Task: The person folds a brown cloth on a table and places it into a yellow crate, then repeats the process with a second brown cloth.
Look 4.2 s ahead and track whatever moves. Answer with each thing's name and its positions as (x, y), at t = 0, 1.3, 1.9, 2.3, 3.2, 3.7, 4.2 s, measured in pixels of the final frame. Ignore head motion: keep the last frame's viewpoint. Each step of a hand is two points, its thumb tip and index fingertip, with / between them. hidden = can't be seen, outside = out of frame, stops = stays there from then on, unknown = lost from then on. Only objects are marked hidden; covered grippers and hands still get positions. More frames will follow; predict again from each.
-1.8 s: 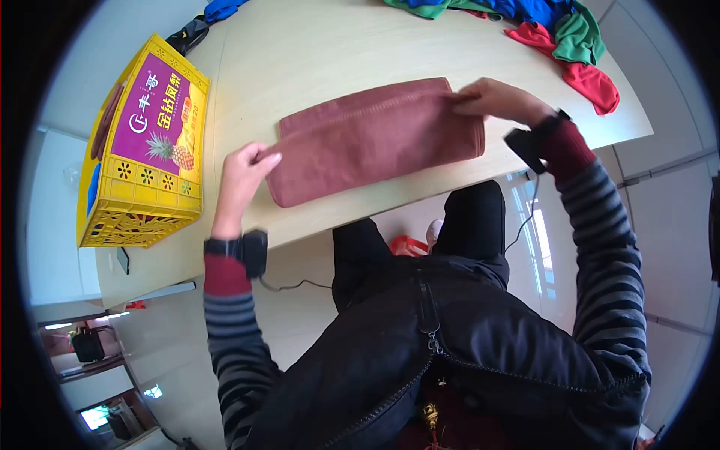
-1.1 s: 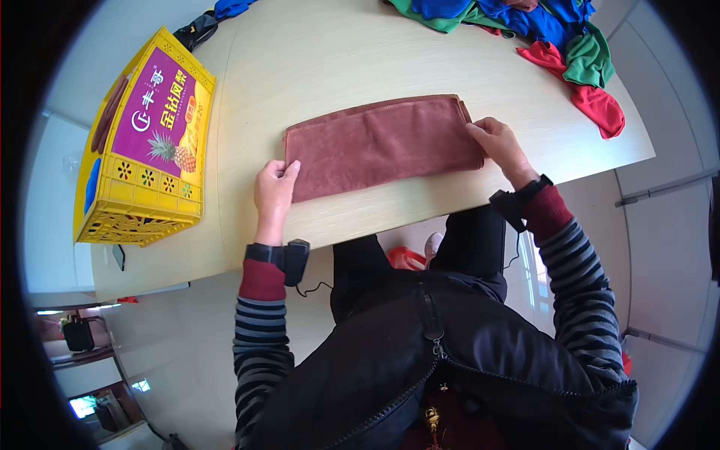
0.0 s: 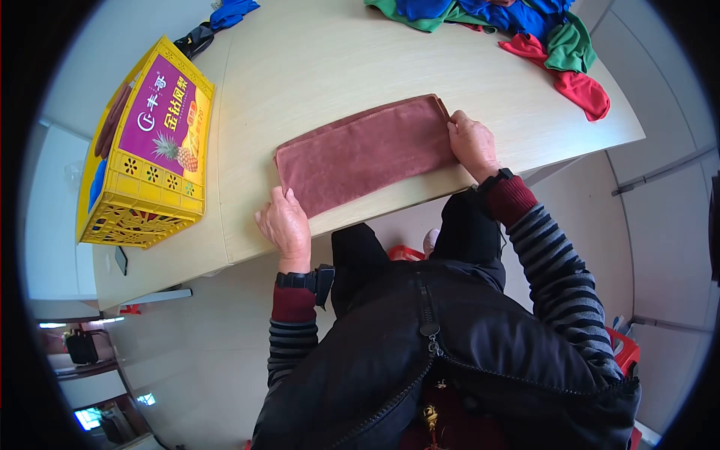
left hand: (291, 191)/(284, 195) (369, 199)/(354, 168) (339, 168)/(324, 143) (313, 167)/(294, 145) (294, 153)/(283, 149) (348, 193)/(333, 172) (315, 221)/(317, 204)
right hand: (452, 123)/(456, 124) (436, 169)/(440, 134) (414, 149)/(418, 118) (402, 148)/(402, 115) (398, 136)/(399, 106) (356, 171)/(356, 136) (394, 162)/(396, 130)

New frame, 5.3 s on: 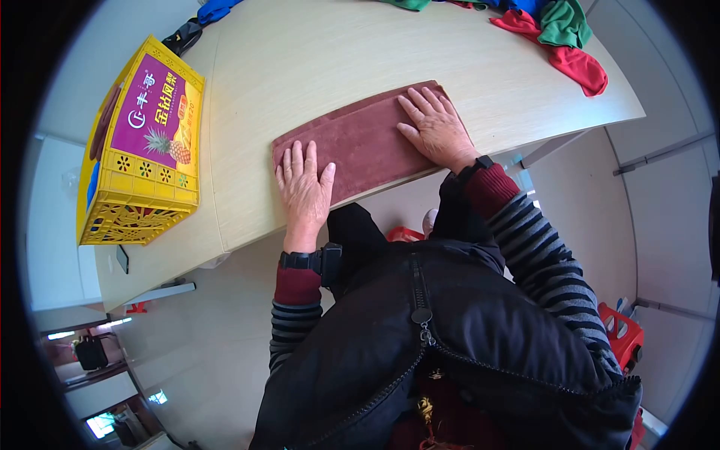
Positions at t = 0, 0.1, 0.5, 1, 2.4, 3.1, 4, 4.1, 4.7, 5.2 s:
brown cloth: (366, 142) (366, 142) (365, 149) (362, 141) (371, 136) (353, 151) stops
left hand: (331, 165)/(309, 141) (325, 166)/(302, 143) (317, 170)/(290, 151) (317, 170)/(290, 152) unknown
right hand: (400, 125)/(403, 96) (407, 124)/(410, 95) (435, 116)/(437, 90) (442, 111)/(441, 88) (438, 119)/(435, 93) (385, 141)/(377, 113) (427, 121)/(424, 96) (423, 123)/(420, 97) (378, 141)/(376, 109) unknown

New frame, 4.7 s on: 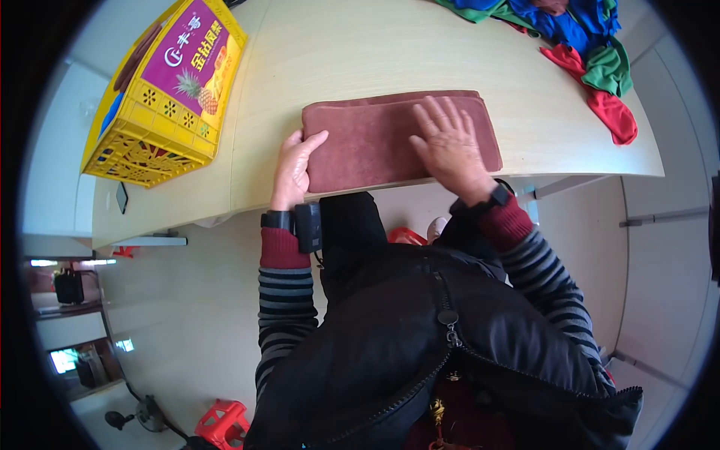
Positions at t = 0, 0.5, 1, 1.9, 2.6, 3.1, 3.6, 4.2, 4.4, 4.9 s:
brown cloth: (396, 138) (395, 139) (446, 126) (451, 131) (436, 126) (432, 131) (433, 135) (436, 132) stops
left hand: (325, 131)/(324, 125) (319, 113)/(324, 108) (459, 92)/(450, 88) (433, 130)/(426, 109) (425, 142)/(415, 109) (425, 119)/(419, 89) (433, 132)/(429, 100) (408, 138)/(407, 107) (251, 29)/outside unknown

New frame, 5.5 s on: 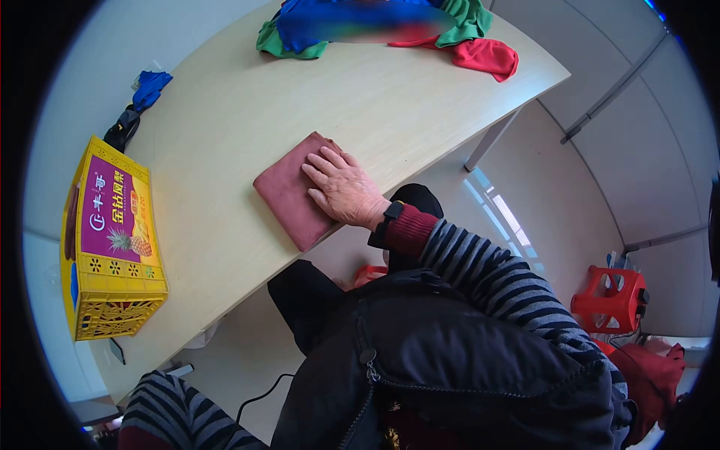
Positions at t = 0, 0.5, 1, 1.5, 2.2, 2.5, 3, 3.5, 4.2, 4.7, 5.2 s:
brown cloth: (306, 189) (305, 189) (312, 186) (304, 192) (300, 191) (294, 195) (294, 194) (292, 191) (293, 195) (299, 191) (305, 190)
right hand: (310, 192)/(305, 166) (311, 189)/(307, 163) (296, 196)/(291, 167) (314, 178)/(312, 150) (312, 196)/(302, 168) (309, 199)/(296, 175) (308, 198)/(297, 173) (306, 195)/(295, 168) (305, 197)/(298, 169) (299, 196)/(295, 167) (301, 193)/(297, 162)

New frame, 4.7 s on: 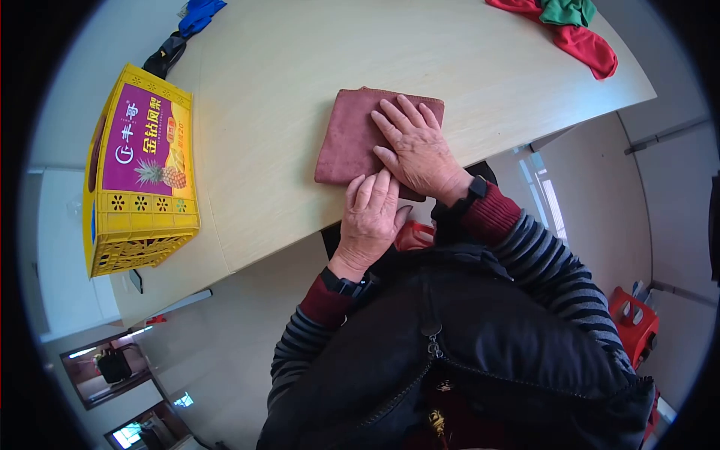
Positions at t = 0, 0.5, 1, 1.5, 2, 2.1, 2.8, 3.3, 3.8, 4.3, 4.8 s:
brown cloth: (379, 142) (386, 142) (381, 145) (384, 146) (390, 141) (390, 139) (383, 144) (368, 145) (365, 143) (361, 142) (359, 147)
left hand: (400, 202)/(394, 179) (399, 136)/(376, 100) (394, 144)/(362, 110) (398, 140)/(370, 103) (400, 143)/(375, 105) (399, 152)/(373, 110) (392, 193)/(365, 145) (381, 171)/(350, 131) unknown
right hand: (377, 147)/(377, 112) (381, 145)/(381, 107) (380, 149)/(375, 112) (379, 145)/(384, 108) (383, 148)/(390, 108) (384, 150)/(391, 109) (387, 160)/(397, 119) (357, 153)/(360, 111) (360, 150)/(361, 110) (360, 151)/(359, 116) (356, 163)/(351, 126)

